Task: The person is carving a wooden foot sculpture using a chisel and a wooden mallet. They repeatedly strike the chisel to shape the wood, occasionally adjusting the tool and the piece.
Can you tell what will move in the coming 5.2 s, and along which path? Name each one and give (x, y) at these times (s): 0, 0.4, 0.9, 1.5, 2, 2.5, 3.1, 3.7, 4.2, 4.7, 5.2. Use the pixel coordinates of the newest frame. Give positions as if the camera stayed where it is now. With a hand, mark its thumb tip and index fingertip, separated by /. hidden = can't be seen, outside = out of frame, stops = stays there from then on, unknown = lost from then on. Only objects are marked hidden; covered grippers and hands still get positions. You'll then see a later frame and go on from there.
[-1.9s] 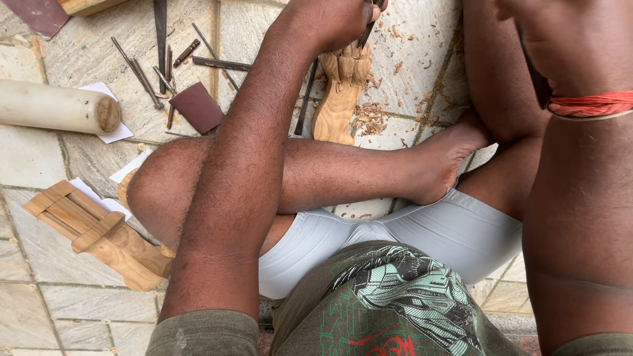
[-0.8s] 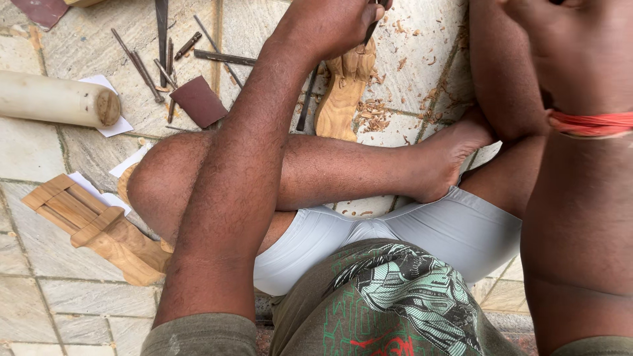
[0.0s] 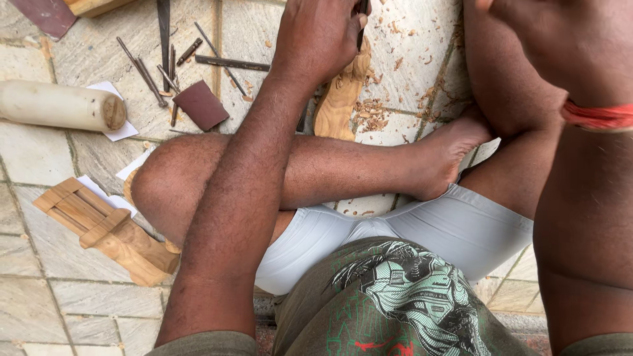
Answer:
small wooden paw-foot carving: (341, 96) (341, 96) (341, 96) (341, 96) (388, 25) outside outside stops
dark wooden mallet: hidden hidden (555, 47) (578, 173) (524, 184) (522, 176) (531, 167) (530, 169) (531, 166) (533, 170) (535, 157)
thin steel chisel: (362, 25) (356, 15) (321, 14) (357, 47) (406, 29) (373, 24) (327, 86) (378, 181) (341, 132) (329, 80) (317, 71)
left hand: (358, 18)/(355, 1) (352, 23)/(345, 8) (345, 45)/(344, 41) (358, 92)/(335, 69) (370, 37)/(392, 12) outside (358, 109)/(363, 97) (386, 206)/(403, 208) (350, 140)/(354, 143) (326, 89)/(315, 67) (291, 54)/(276, 33)

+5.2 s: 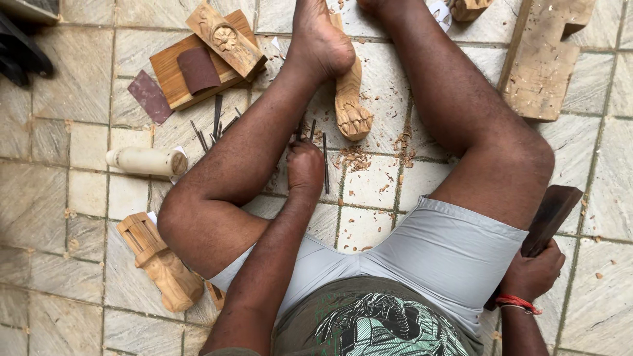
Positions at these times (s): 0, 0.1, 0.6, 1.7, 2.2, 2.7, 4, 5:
dark wooden mallet: (542, 229) (541, 229) (540, 231) (518, 267) hidden hidden (534, 229) (538, 220)
thin steel chisel: (256, 131) (256, 131) (256, 131) (256, 131) (256, 131) hidden (316, 160) (306, 155)
dark steel chisel: (313, 132) (313, 132) (313, 132) hidden hidden hidden hidden (301, 142)
left hand: (306, 152)/(296, 140) (305, 152)/(299, 136) (303, 153)/(298, 148) (358, 353)/(377, 341) (191, 163)/(190, 155) (255, 109)/(259, 111) (322, 117)/(306, 115) (313, 158)/(304, 164)
right hand: (517, 239)/(539, 241) (517, 238)/(540, 240) (512, 237)/(540, 241) (332, 49)/(357, 14) (180, 40)/(202, 3) (249, 55)/(273, 20) (497, 252)/(524, 252) (503, 249)/(523, 247)

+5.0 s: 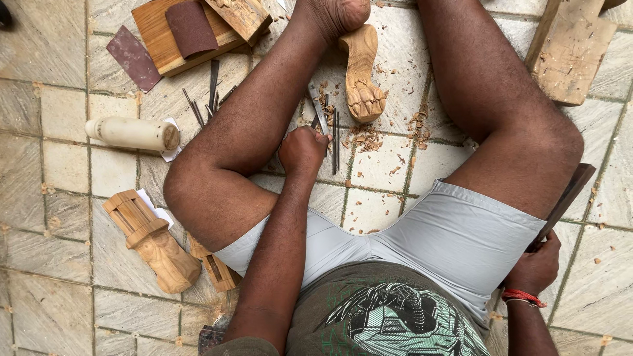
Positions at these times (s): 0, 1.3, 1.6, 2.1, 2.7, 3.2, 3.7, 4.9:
dark wooden mallet: (562, 206) (582, 185) (569, 161) (464, 113) (509, 82) (462, 92) (441, 97) (330, 108)
dark steel chisel: (316, 120) (331, 96) (358, 72) (372, 82) (375, 94) (338, 79) (337, 99) hidden
left hand: (329, 137)/(319, 144) (346, 109)/(347, 106) (363, 89)/(366, 77) (367, 92)/(370, 85) (361, 105)/(371, 90) (350, 85)/(349, 80) (351, 98)/(346, 97) (360, 112)/(355, 106)
right hand: (521, 233)/(542, 231) (542, 230)/(568, 199) (517, 221)/(566, 182) (446, 194)/(496, 147) (423, 159)/(474, 126) (428, 157)/(483, 111) (417, 159)/(462, 113) (390, 148)/(373, 112)

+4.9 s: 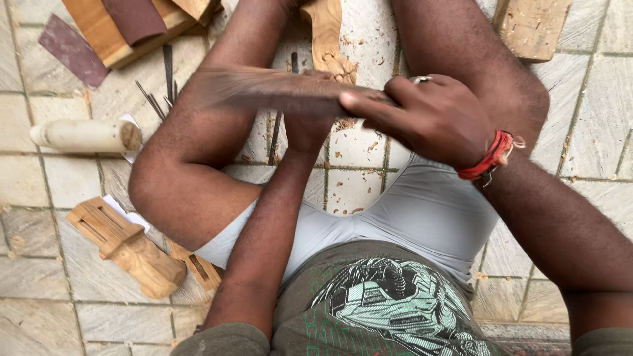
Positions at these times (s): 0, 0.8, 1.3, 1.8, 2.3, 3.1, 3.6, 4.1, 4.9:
dark wooden mallet: (297, 94) (454, 70) (332, 71) (350, 81) (473, 63) (424, 45) (455, 52) (453, 71) (318, 59)
dark steel chisel: hidden (322, 61) (329, 54) (336, 48) (344, 41) (363, 48) (346, 68) (295, 61) (303, 61)
left hand: (334, 86)/(328, 80) (337, 64)/(331, 58) (341, 89)/(335, 81) (335, 85)/(331, 79) (352, 61)/(349, 49) (350, 62)/(356, 53) (343, 70)/(344, 65) (312, 71)/(308, 61) (318, 82)/(315, 71)
right hand: (369, 131)/(346, 95) (436, 116)/(475, 68) (395, 116)/(388, 67) (404, 129)/(409, 78) (465, 117)/(497, 70) (421, 95)/(462, 21) (441, 95)/(482, 45) (445, 94)/(470, 57) (380, 129)/(383, 79)

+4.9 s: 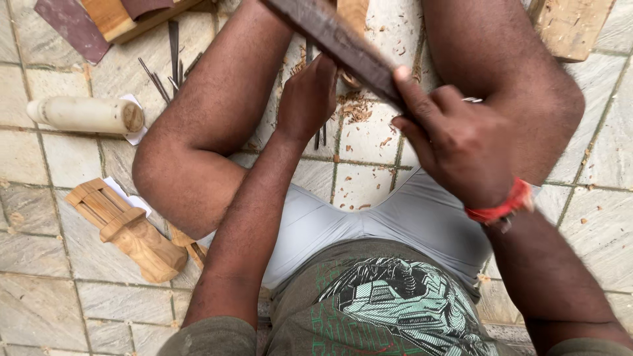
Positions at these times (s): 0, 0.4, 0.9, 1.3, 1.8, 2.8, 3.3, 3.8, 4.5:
dark wooden mallet: (341, 47) (381, 45) (486, 66) (461, 70) (448, 63) (497, 33) (557, 235) (595, 75) outside
dark steel chisel: (320, 48) (325, 48) (294, 126) (287, 110) (295, 112) (276, 107) stops
left hand: (332, 71)/(331, 58) (332, 66)/(330, 53) (301, 144)/(298, 136) (295, 135)/(291, 125) (301, 134)/(291, 121) (157, 201)/(149, 196) (110, 165)/(104, 156) (193, 120)/(176, 92) (272, 11)/outside
right hand: (401, 126)/(411, 74) (412, 120)/(438, 66) (469, 101)/(496, 56) (446, 104)/(472, 58) (433, 102)/(461, 61) (454, 124)/(498, 56) outside outside outside

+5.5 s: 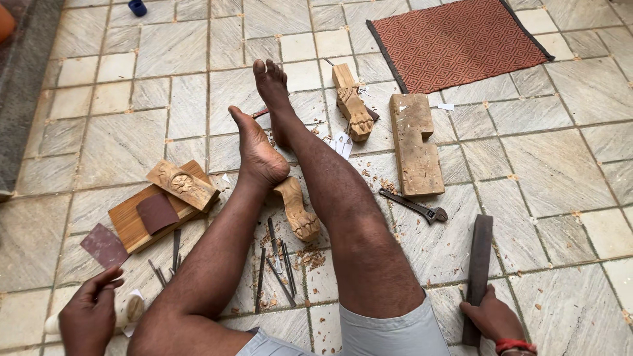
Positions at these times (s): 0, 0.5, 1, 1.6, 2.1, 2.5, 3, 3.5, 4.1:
dark wooden mallet: (478, 277) (481, 266) (483, 258) stops
large carved wooden paw leg: (351, 102) (351, 102) (418, 70) (432, 132) stops
short fine metal chisel: hidden hidden (350, 122) (344, 121) (340, 120) (360, 68) (351, 117) (347, 168) (340, 264)
long fine metal chisel: (329, 62) (329, 62) (329, 62) (329, 62) (329, 62) (329, 62) (334, 102) (335, 158) (338, 253)
left hand: (225, 113)/(265, 124) (227, 107)/(258, 129) (222, 100)/(255, 123) (218, 100)/(253, 124) (218, 103)/(252, 129) (220, 103)/(252, 128) (223, 116)/(255, 137) (257, 247)/(247, 240) (314, 299)/(320, 290)
right hand: (256, 58)/(272, 52) (366, 109)/(385, 82) (408, 80)/(423, 62) (350, 127)/(366, 127) (348, 133)/(352, 125) (365, 78)/(369, 79) (357, 123)/(368, 120) (365, 209)/(360, 199) (350, 270)/(345, 263)

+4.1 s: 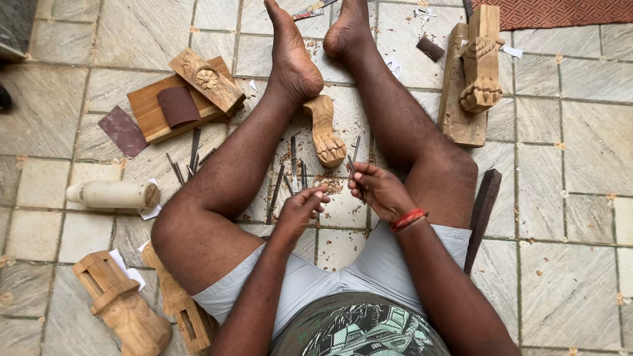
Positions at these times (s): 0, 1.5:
dark wooden mallet: (482, 218) (425, 202)
short fine metal chisel: (352, 168) (332, 170)
left hand: (321, 195)/(326, 189) (331, 178)/(344, 170)
right hand: (358, 177)/(354, 170) (429, 183)/(441, 166)

